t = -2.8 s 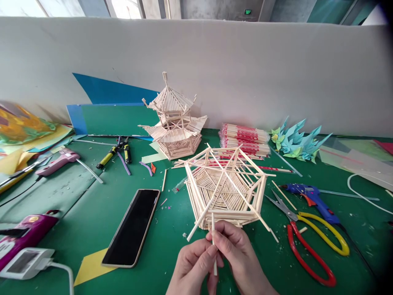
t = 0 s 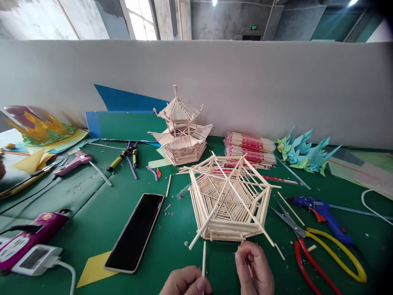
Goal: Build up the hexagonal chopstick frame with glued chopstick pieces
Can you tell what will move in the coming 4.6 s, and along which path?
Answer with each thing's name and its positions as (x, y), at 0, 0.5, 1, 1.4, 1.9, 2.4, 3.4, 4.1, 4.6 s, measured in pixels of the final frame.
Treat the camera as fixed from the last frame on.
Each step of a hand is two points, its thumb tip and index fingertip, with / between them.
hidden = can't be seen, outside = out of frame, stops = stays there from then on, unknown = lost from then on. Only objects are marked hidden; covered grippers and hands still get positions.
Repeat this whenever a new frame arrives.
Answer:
short wooden chopstick piece: hidden (218, 271) (226, 265) (227, 261) hidden hidden (194, 216) (198, 215) (199, 220)

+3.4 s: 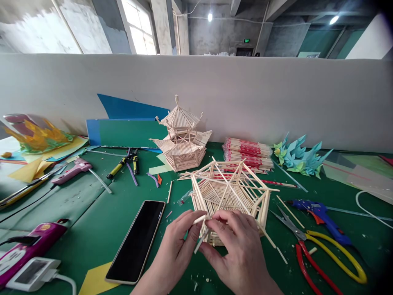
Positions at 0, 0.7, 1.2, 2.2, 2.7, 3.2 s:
short wooden chopstick piece: (198, 220) (202, 219) (203, 224) (201, 227) (234, 266) (232, 281)
left hand: (202, 224)/(208, 220) (208, 224)/(217, 217) (203, 229)/(208, 221) (200, 236)/(198, 225) unknown
right hand: (201, 240)/(207, 225) (200, 239)/(207, 224) (280, 236)/(277, 221) (274, 249)/(274, 227) (238, 268)/(233, 258) (234, 246)/(226, 242)

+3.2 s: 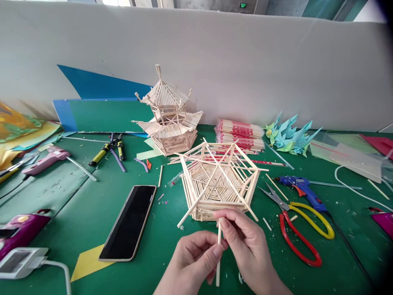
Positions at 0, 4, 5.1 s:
left hand: (225, 242)/(230, 255) (189, 219)/(195, 222) (180, 157)/(180, 153)
right hand: (222, 222)/(214, 219) (291, 220)/(297, 209) (265, 195)/(265, 192)

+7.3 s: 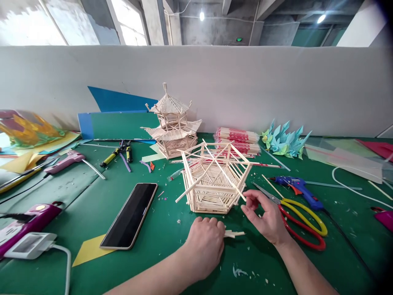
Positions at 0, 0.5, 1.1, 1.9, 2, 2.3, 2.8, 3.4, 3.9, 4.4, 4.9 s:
bunch of short chopstick pieces: (231, 234) (229, 217) (225, 212) (224, 218) (224, 217) (224, 217) (223, 213) (223, 215) (222, 214) (220, 221) (220, 220)
left hand: (219, 235)/(217, 240) (218, 219)/(220, 219) (218, 216)/(217, 221) (220, 222)/(218, 227) (219, 220)/(218, 226) (220, 215)/(221, 226) (222, 203)/(228, 227) (222, 207)/(224, 220) (218, 205)/(217, 214) (215, 211)/(217, 217) (212, 209)/(217, 200)
right hand: (245, 204)/(244, 198) (231, 198)/(232, 200) (237, 201)/(236, 204) (240, 212)/(234, 213) (242, 212)/(235, 211) (237, 208)/(236, 210) (236, 202)/(235, 204) (240, 199)/(236, 198) (292, 210)/(291, 204) (268, 216)/(265, 214) (258, 171)/(255, 171)

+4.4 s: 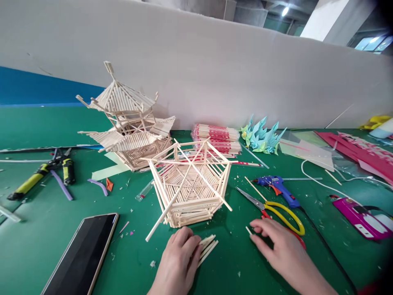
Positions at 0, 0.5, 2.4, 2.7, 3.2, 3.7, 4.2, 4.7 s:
bunch of short chopstick pieces: (207, 247) (206, 249) (199, 255) stops
left hand: (201, 245)/(203, 249) (197, 244)/(202, 230) (195, 241)/(201, 228) (195, 242)/(202, 230) (168, 263)/(174, 258) (169, 166)/(170, 160) (170, 170)/(171, 165) (169, 157)/(170, 153)
right hand: (258, 232)/(254, 229) (244, 179)/(240, 178) (209, 158)/(207, 154) (217, 146)/(216, 142) (214, 152)/(213, 148) (216, 160)/(214, 158) (217, 162)/(215, 160) (217, 157)/(216, 156)

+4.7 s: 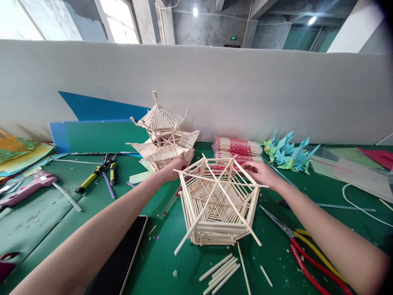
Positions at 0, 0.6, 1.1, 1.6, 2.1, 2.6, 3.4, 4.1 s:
bunch of short chopstick pieces: (220, 274) (220, 274) (220, 274) (220, 274) (220, 274) (220, 274) (230, 267) (232, 268)
long bare wooden chopstick: (244, 267) (244, 267) (244, 267) (244, 267) (244, 267) (244, 267) (244, 267) (251, 259)
red-printed chopstick wrapper: hidden (195, 167) (192, 153) (212, 134) (212, 121) hidden hidden hidden
chopsticks in red-printed wrapper: hidden hidden hidden (241, 145) (253, 130) (248, 166) hidden hidden
left hand: (193, 168)/(194, 163) (188, 167)/(188, 164) (193, 155)/(190, 153) (205, 137)/(208, 143) (203, 128)/(206, 125) (229, 143)/(229, 138) (225, 278)/(220, 282) (222, 278)/(224, 276)
right hand: (241, 171)/(239, 169) (247, 161)/(245, 160) (243, 151)/(238, 146) (211, 151)/(211, 148) (249, 126)/(247, 127) (252, 160)/(251, 160) (259, 270)/(266, 285) (278, 281)/(268, 281)

